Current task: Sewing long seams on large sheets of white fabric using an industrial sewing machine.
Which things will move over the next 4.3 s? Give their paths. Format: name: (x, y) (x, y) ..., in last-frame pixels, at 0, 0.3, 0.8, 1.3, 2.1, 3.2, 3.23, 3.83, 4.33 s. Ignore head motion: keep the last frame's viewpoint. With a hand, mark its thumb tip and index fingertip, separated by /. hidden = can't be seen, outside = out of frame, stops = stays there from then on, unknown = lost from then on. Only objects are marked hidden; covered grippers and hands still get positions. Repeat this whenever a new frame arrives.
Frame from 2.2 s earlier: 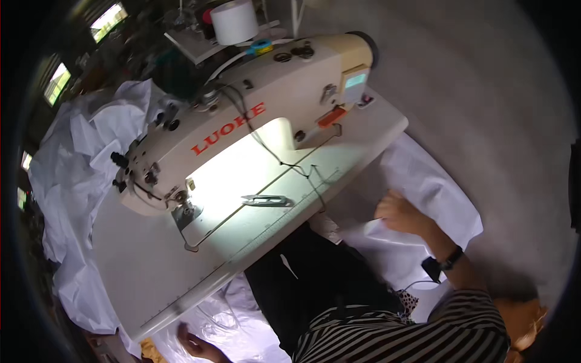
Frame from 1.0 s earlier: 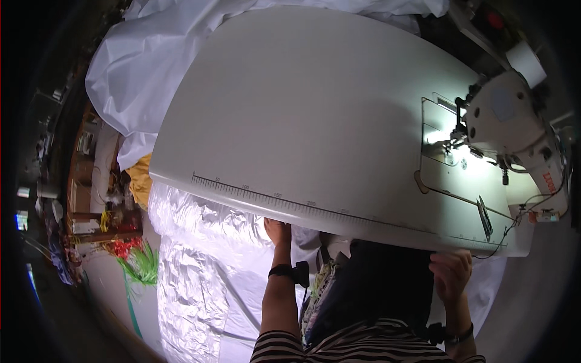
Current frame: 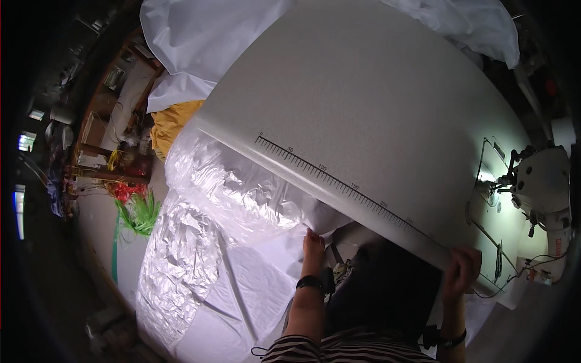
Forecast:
white fabric sheet: (263, 286) (273, 279) (301, 279) (314, 357) (385, 280) (432, 245) (428, 241) (431, 237) (329, 217)
left hand: (314, 229)/(316, 229) (319, 240)/(326, 240) (327, 276)/(331, 273) outside/(204, 345) (327, 270)/(328, 254) (412, 106)/(423, 75) (405, 103)/(415, 73) (421, 149)/(423, 114) (266, 215)/(237, 198)
right hand: (456, 257)/(455, 252) (453, 251)/(454, 247) (360, 290)/(365, 268) (381, 295)/(397, 260) (429, 290)/(437, 275) (432, 323)/(459, 305) (434, 312)/(458, 296) (462, 309)/(472, 295) (404, 126)/(407, 107)

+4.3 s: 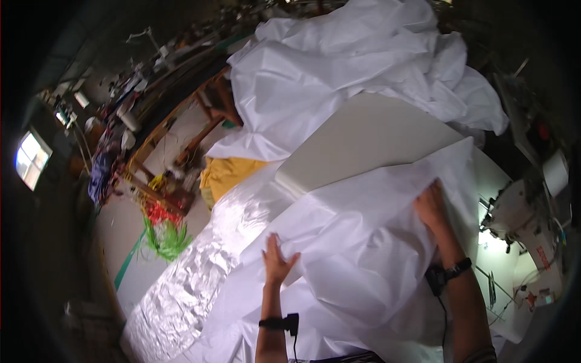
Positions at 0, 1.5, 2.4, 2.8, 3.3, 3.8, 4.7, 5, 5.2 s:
white fabric sheet: (354, 259) (382, 261) (383, 260) (400, 289) (400, 289) (400, 289) (400, 289) (439, 290) (443, 295)
translucent plastic sheet: (204, 263) (250, 249) (250, 248) (240, 276) (177, 302) (360, 296) (418, 295) (411, 310) (407, 306)
left hand: (304, 255)/(284, 239) (326, 246)/(320, 247) (218, 234)/(220, 237) (156, 267)/(156, 266) unknown
right hand: (412, 195)/(415, 182) (424, 204)/(435, 184) (415, 191)/(419, 179) (411, 255)/(415, 218) (259, 309)/(255, 297) outside (425, 317)/(428, 311) (424, 340)/(419, 340) (429, 341)/(427, 339)

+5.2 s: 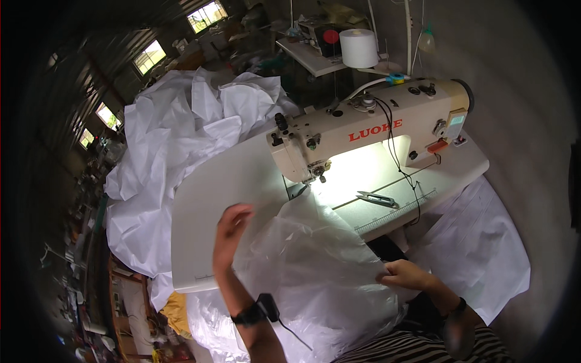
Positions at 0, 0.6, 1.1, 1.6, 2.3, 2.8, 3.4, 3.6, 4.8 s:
white fabric sheet: (313, 263) (299, 266) (303, 265) (307, 266) (309, 269) (306, 272) (301, 266) (298, 267) (304, 278)
translucent plastic sheet: (318, 286) (308, 290) (310, 289) (315, 289) (311, 284) (312, 287) (299, 281) (298, 282) (320, 284)
left hand: (253, 227)/(249, 213) (245, 185)/(243, 180) (259, 242)/(256, 238) (265, 264)/(266, 254) (295, 235)/(292, 222) (256, 218)/(242, 203) (249, 224)/(232, 203) (249, 258)/(229, 236) (290, 200)/(288, 200)
right hand: (379, 282)/(382, 279) (363, 283)/(365, 281) (362, 280)/(366, 278) (361, 281)/(366, 278) (360, 288)/(363, 285) (351, 280)/(356, 257) (345, 271)/(353, 269) (346, 269)/(355, 269) (347, 273)/(348, 270)

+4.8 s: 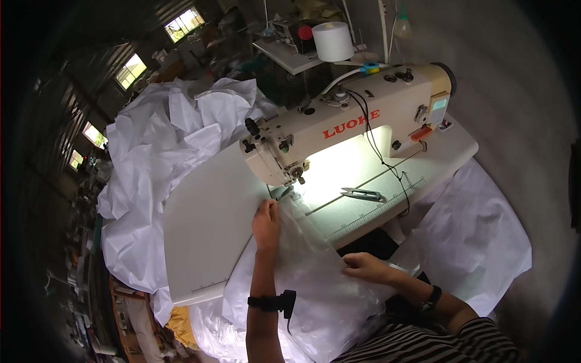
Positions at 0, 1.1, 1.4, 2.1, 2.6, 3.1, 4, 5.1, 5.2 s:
white fabric sheet: (295, 281) (294, 286) (293, 286) (290, 288) (292, 284) (265, 280) (272, 257) (266, 264) (268, 260)
translucent plastic sheet: (313, 286) (316, 290) (316, 294) (308, 300) (311, 297) (317, 299) (299, 269) (295, 282) (292, 279)
left hand: (274, 204)/(273, 203) (286, 216)/(285, 207) (292, 207)/(295, 198) (289, 231)/(284, 215) (312, 222)/(301, 200) (300, 233)/(291, 217) (257, 213)/(246, 197) (234, 276)/(218, 262) (231, 276)/(219, 262)
right hand: (340, 272)/(341, 269) (339, 265)/(346, 261) (335, 266)/(339, 261) (334, 278)/(321, 257) (346, 270)/(331, 250) (338, 268)/(328, 248) (335, 242)/(331, 229) (360, 309)/(359, 308) (367, 306)/(369, 303)

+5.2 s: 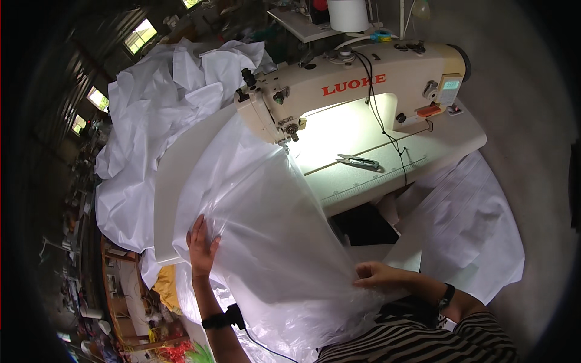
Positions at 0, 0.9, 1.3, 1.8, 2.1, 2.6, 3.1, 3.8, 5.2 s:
white fabric sheet: (254, 222) (241, 213) (245, 222) (236, 216) (234, 212) (245, 229) (241, 226) (229, 209) (240, 240)
translucent plastic sheet: (277, 245) (299, 243) (268, 241) (250, 226) (243, 221) (254, 234) (250, 231) (229, 209) (226, 213)
left hand: (216, 236)/(205, 220) (297, 284)/(285, 281) (211, 314)/(195, 314) (168, 235)/(158, 229) (183, 232)/(170, 231) (169, 245)/(163, 243) (174, 261)/(164, 254) (136, 200)/(128, 194) (157, 242)/(152, 236)
right hand: (352, 285)/(354, 282) (353, 261)/(352, 244) (347, 271)/(334, 246) (306, 200)/(301, 180) (308, 223)/(313, 200) (344, 275)/(339, 265) (338, 251)/(338, 226) (316, 216)/(307, 192) (339, 285)/(334, 279)

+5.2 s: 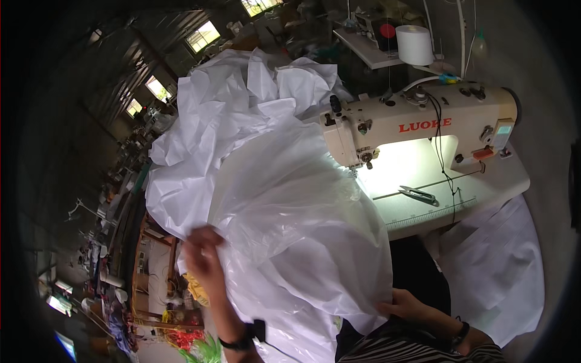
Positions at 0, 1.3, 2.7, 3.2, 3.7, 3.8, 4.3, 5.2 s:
white fabric sheet: (295, 250) (308, 230) (293, 210) (289, 201) (286, 199) (287, 197) (286, 197) (282, 190)
translucent plastic sheet: (286, 222) (310, 240) (302, 238) (297, 229) (290, 226) (290, 225) (300, 226) (291, 221)
left hand: (223, 236)/(220, 230) (280, 235)/(269, 218) (265, 231)/(259, 215) (294, 251)/(285, 229) (369, 269)/(372, 265) (379, 275)/(383, 272) (304, 232)/(291, 214) (283, 236)/(281, 219)
right hand: (377, 306)/(373, 300) (386, 293)/(380, 271) (389, 270)/(388, 261) (385, 266)/(390, 259) (384, 244)/(388, 233) (380, 242)/(384, 224) (376, 247)/(371, 226) (377, 222)/(372, 203)

